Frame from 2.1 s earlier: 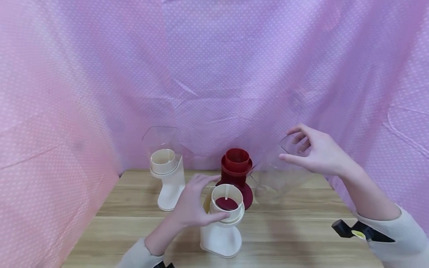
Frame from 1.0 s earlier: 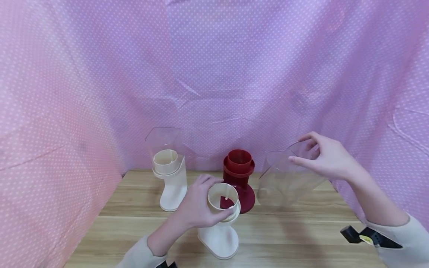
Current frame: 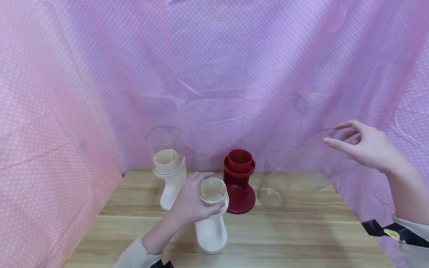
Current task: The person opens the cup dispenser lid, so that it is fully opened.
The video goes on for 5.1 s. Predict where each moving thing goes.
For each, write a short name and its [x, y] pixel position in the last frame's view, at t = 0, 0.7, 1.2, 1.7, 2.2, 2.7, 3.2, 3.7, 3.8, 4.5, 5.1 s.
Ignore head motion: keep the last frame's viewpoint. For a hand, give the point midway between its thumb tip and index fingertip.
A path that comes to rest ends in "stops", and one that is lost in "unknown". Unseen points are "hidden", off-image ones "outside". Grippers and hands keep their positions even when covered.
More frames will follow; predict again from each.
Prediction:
cream cup dispenser base: [212, 216] [204, 194] [204, 185] [204, 185] [203, 183] [206, 188] stops
clear squarish dispenser cover: [320, 160] [340, 165] [314, 187] [304, 191] stops
cream cup dispenser base: [171, 180] [171, 180] [171, 180] [171, 180] [171, 180] [171, 180] [171, 180] [186, 191] [186, 190] [202, 218] [234, 201]
clear squarish dispenser cover: [166, 147] [166, 147] [166, 147] [166, 147] [166, 147] [166, 147] [166, 147] [169, 153] [169, 153] [180, 156] [232, 157]
left hand: [217, 190] [208, 171] [206, 162] [206, 161] [207, 160] [190, 149] [150, 141] [151, 148] [152, 148] [159, 146] [214, 161]
right hand: [332, 135] [351, 138] [322, 161] [304, 171] [303, 169] [278, 136] [204, 139] [173, 152] [172, 153] [184, 152] [241, 162]

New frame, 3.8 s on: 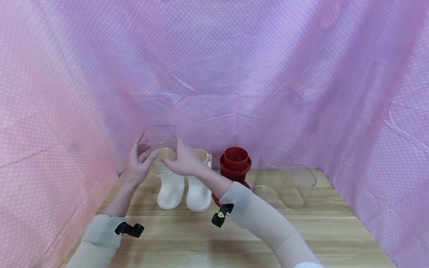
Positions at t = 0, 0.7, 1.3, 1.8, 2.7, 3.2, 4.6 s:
cream cup dispenser base: [168, 179] [167, 199] [195, 184] [207, 194] [216, 201] [222, 205] [217, 205]
clear squarish dispenser cover: [160, 146] [164, 147] [212, 149] [223, 163] [229, 172] [231, 175] [227, 174]
left hand: [146, 142] [149, 140] [200, 154] [215, 168] [212, 172] [217, 178] [215, 186]
right hand: [165, 147] [174, 145] [228, 156] [242, 170] [247, 178] [250, 172] [248, 171]

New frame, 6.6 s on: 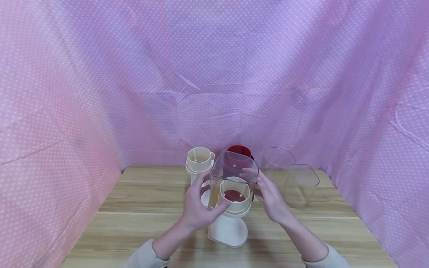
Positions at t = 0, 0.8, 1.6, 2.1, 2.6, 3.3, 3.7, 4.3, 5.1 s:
left hand: [221, 187] [222, 186] [223, 200] stops
right hand: [249, 176] [248, 176] [210, 158] [210, 170] [211, 168] [218, 169] [218, 170] [215, 166] [216, 168]

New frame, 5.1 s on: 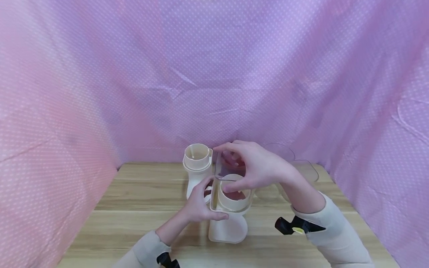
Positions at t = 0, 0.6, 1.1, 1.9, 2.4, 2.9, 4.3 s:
cream cup dispenser base: [230, 211] [229, 212] [227, 212] [222, 214] [218, 217] [214, 219] [163, 178]
clear squarish dispenser cover: [235, 178] [234, 174] [262, 151] [311, 153] [331, 149] [341, 155] [325, 177]
left hand: [224, 199] [224, 201] [220, 194] [230, 194] [223, 198] [217, 197] [162, 158]
right hand: [216, 170] [218, 167] [263, 125] [323, 124] [344, 122] [349, 127] [329, 157]

